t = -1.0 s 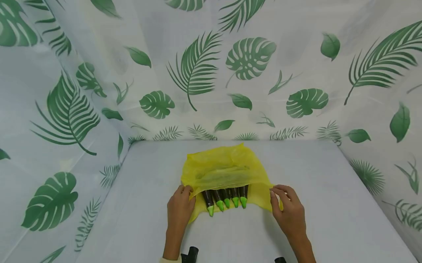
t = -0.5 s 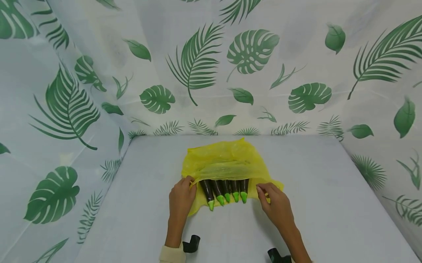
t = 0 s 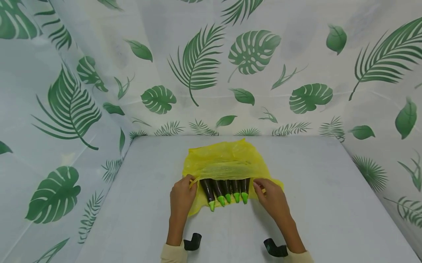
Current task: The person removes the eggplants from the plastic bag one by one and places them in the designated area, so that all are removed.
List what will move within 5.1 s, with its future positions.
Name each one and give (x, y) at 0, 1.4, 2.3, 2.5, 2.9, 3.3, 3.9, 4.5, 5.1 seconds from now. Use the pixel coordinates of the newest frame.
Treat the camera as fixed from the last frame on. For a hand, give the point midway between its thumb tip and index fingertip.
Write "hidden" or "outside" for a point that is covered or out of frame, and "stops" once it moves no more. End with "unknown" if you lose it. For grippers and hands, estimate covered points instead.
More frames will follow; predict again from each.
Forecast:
dark eggplant with green stem: (245, 184) (246, 184) (251, 188) (251, 188) (251, 190) (251, 193) (257, 200) (257, 206) (253, 214)
right hand: (260, 183) (251, 186) (260, 185) (260, 186) (259, 188) (257, 195) (263, 200) (264, 211) (263, 219)

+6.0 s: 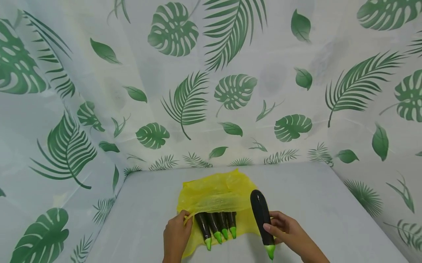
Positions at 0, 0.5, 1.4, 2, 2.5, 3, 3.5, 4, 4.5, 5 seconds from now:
dark eggplant with green stem: (262, 219) (286, 202) (287, 208) (286, 207) (283, 207) (283, 206) stops
right hand: (270, 217) (294, 201) stops

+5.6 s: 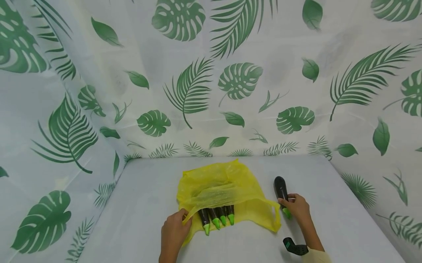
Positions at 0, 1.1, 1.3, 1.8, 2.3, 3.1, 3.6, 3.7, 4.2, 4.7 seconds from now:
left hand: (198, 217) (198, 209) stops
right hand: (291, 197) (300, 193) (302, 188) (257, 211) (242, 210) (242, 208) (240, 206) (240, 206) (236, 209) (235, 208)

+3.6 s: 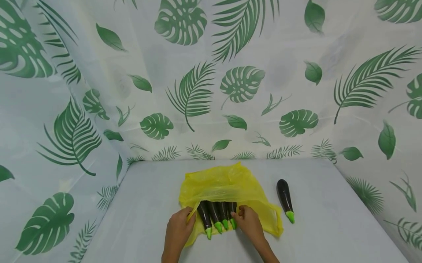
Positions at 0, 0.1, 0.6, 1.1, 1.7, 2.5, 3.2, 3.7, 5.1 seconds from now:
dark eggplant with green stem: (231, 209) (232, 209) (232, 209) (231, 208) (232, 209) (237, 212) (238, 217) (238, 220) (235, 233)
right hand: (242, 210) (242, 209) (238, 212) (237, 211) (241, 208) (245, 211) (246, 217) (247, 223) (247, 236)

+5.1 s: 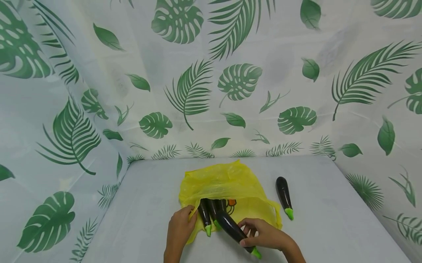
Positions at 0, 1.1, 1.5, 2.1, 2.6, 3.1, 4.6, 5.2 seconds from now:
dark eggplant with green stem: (233, 230) (254, 201) (264, 195) (289, 189) (296, 191) (298, 195) (294, 195) (294, 195)
right hand: (245, 234) (262, 205) (272, 197) (295, 190) (304, 193) (306, 197) stops

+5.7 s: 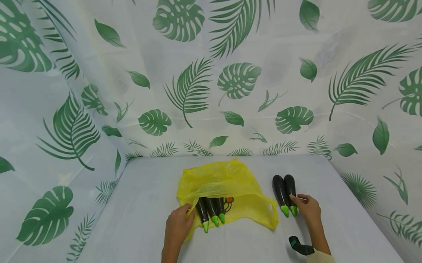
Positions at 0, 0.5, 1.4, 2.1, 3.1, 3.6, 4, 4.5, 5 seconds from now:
right hand: (302, 195) (304, 182) (255, 197) (234, 210) (230, 207) (229, 205) stops

